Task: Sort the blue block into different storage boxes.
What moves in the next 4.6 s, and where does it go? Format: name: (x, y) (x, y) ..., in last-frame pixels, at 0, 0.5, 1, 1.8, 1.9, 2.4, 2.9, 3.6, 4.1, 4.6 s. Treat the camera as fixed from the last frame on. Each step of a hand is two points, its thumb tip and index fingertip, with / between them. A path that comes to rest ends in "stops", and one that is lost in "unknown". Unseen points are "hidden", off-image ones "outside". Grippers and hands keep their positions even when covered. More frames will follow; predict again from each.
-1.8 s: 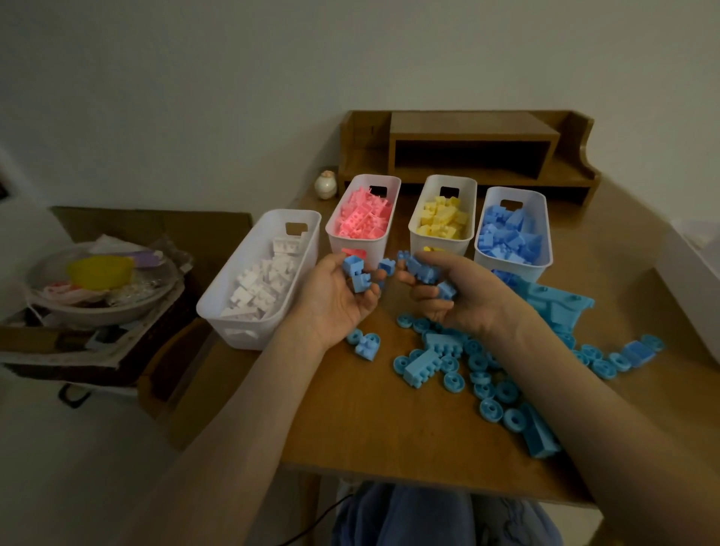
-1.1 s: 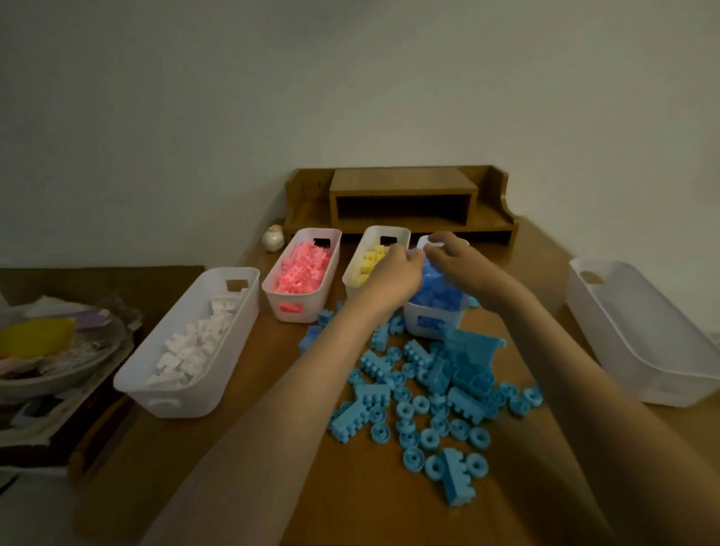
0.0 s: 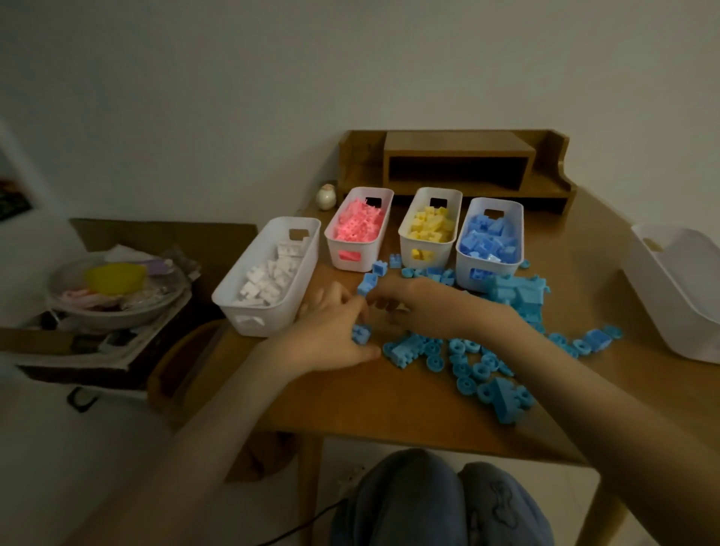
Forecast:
small blue block: (360, 334) (341, 327) (345, 304) hidden hidden hidden hidden hidden hidden hidden
cluster of blue blocks: (371, 279) (368, 289) (382, 275) (464, 239) (465, 238) hidden hidden hidden hidden hidden
small blue brick: hidden hidden hidden (396, 259) (396, 259) hidden hidden (428, 245) (426, 252) (431, 258)
left hand: (379, 343)/(367, 317) (365, 326)/(348, 319) (368, 292)/(363, 283) (397, 270)/(389, 257) (395, 270)/(386, 258) (379, 275)/(379, 263) (388, 257)/(386, 248) (426, 245)/(432, 220) (425, 248)/(420, 233) (421, 257)/(426, 235)
right hand: (383, 313)/(361, 298) (361, 303)/(354, 274) (381, 283)/(377, 272) (474, 236)/(470, 224) (480, 231)/(474, 212) (389, 267)/(388, 256) (393, 263)/(388, 258) (423, 230)/(401, 238) (419, 227)/(405, 242) (423, 243)/(417, 254)

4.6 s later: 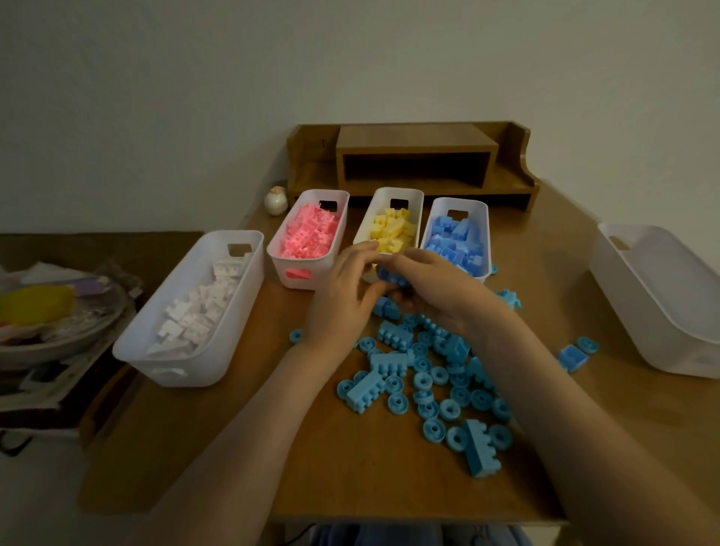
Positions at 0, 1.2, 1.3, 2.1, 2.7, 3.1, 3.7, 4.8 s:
small light blue brick: hidden hidden hidden hidden (347, 286) (399, 259) hidden hidden
small teal brick: hidden hidden hidden hidden (417, 282) (417, 282) (417, 282) (416, 251)
left hand: (379, 274)/(383, 249) (384, 271)/(410, 258) (373, 284)/(388, 276) (357, 297)/(352, 308) (361, 284)/(352, 277) (407, 264)/(409, 240) (393, 269)/(417, 260) (430, 252)/(417, 240)
right hand: (379, 259)/(374, 272) (457, 234)/(438, 237) (438, 245)/(418, 247) (410, 305)/(392, 298) (444, 231)/(446, 230) (450, 248)/(449, 250) (430, 255)/(439, 223) (438, 247)/(432, 233)

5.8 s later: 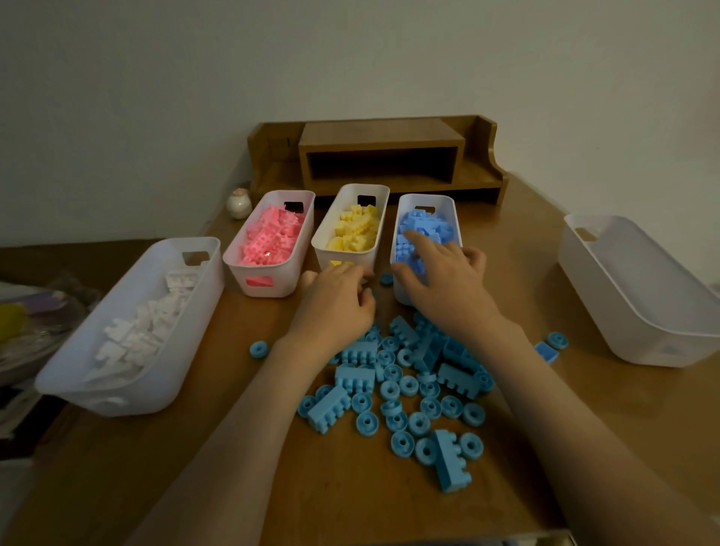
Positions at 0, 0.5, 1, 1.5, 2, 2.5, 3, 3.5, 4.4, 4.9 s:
large white plastic bin: (634, 289) (634, 289) (634, 289) (634, 289) (633, 280) (590, 290) (586, 299) stops
small white bin of blue blocks: (425, 247) (425, 246) (428, 229) stops
large teal toy piece: (451, 311) (451, 311) (451, 311) (458, 329) (459, 328) (440, 299) (500, 302) (589, 277) (583, 307) (583, 307)
left hand: (370, 279)/(375, 267) (399, 279)/(412, 246) (402, 243)/(400, 248) (431, 255)/(413, 252) (467, 347)/(451, 334) (438, 299)/(431, 277) (394, 274)/(370, 272) (388, 328)/(338, 297) (373, 319)/(369, 322) (364, 297)/(359, 309)
right hand: (398, 256)/(405, 224) (453, 242)/(434, 215) (462, 279)/(442, 260) (451, 303)/(425, 296) (588, 285)/(589, 285) (486, 278)/(490, 261) (525, 270)/(519, 267) (615, 285)/(615, 266) (437, 348)/(427, 312) (426, 369)/(420, 309)

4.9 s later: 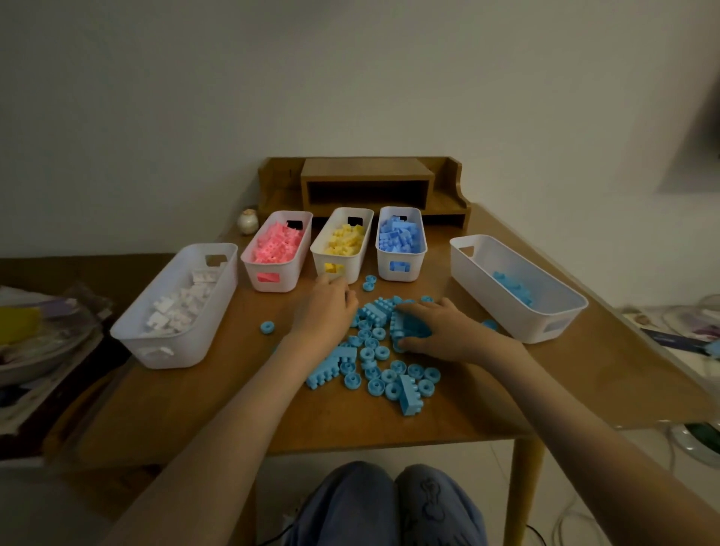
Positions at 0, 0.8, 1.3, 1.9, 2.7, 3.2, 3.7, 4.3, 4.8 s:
handful of teal blocks: (409, 326) (415, 318) (504, 279) hidden hidden hidden hidden hidden hidden
handful of teal bricks and wheels: hidden hidden hidden hidden (409, 378) (387, 341) (378, 324) (428, 257) (526, 257)
handful of teal bricks and wheels: hidden hidden hidden hidden hidden (341, 345) (347, 325) (383, 294) (522, 271)
left hand: (350, 286)/(346, 297) (349, 287)/(334, 284) (432, 265)/(419, 263) (524, 285)/(515, 253) (393, 350)/(401, 303) (360, 348)/(345, 314) (355, 323)/(346, 301) (392, 290)/(380, 279) (529, 271)/(521, 256)
right hand: (396, 339)/(393, 298) (420, 298)/(410, 296) (497, 238)/(488, 239) (530, 279)/(522, 270) (392, 389)/(389, 310) (372, 346)/(371, 322) (372, 326)/(365, 305) (433, 249)/(432, 247) (536, 240)/(519, 234)

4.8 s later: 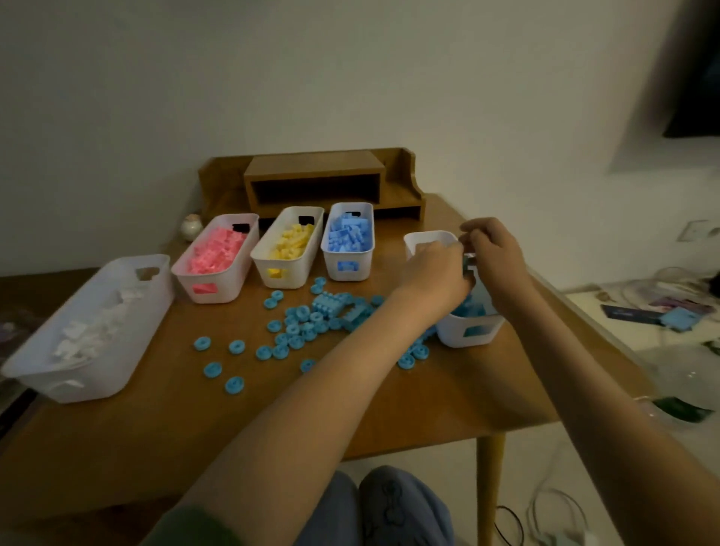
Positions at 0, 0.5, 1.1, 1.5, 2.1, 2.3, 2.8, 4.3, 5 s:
square blue block: (428, 328) (428, 328) (383, 317) (348, 309) (353, 233) hidden hidden hidden hidden
handful of teal pieces: hidden hidden hidden hidden hidden hidden (330, 318) (333, 309) (400, 275)
left hand: (470, 264)/(464, 249) (431, 297)/(430, 253) (345, 328)/(348, 308) (340, 319)/(350, 290) (297, 319)/(294, 284) (299, 314)/(296, 282) (324, 338)/(307, 306) (300, 305)/(292, 323) (317, 269)/(313, 294)
right hand: (476, 232)/(460, 226) (441, 232)/(438, 207) (418, 330)/(407, 319) (349, 311)/(333, 303) (345, 234)/(343, 223) (345, 260)/(342, 231) (317, 341)/(318, 295) (323, 302)/(331, 296) (379, 229)/(387, 241)

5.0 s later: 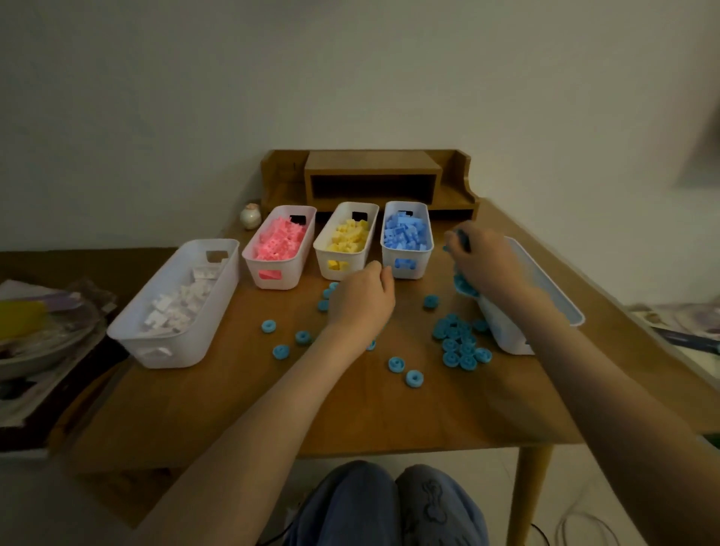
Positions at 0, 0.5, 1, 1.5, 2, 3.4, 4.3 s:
handful of teal wheels: (459, 341) (459, 341) (459, 341) (459, 341) (459, 341) (426, 311) (513, 262)
left hand: (386, 263)/(381, 288) (472, 236)/(466, 264) (546, 239)/(535, 252) (512, 265)/(521, 252) (409, 348)/(392, 302) (400, 316)/(381, 309) (397, 314)/(375, 303)
right hand: (449, 229)/(454, 241) (530, 262)/(490, 246) (539, 268)/(526, 265) (526, 265)/(511, 257) (421, 340)/(435, 299) (413, 303)/(428, 309) (504, 259)/(513, 279)

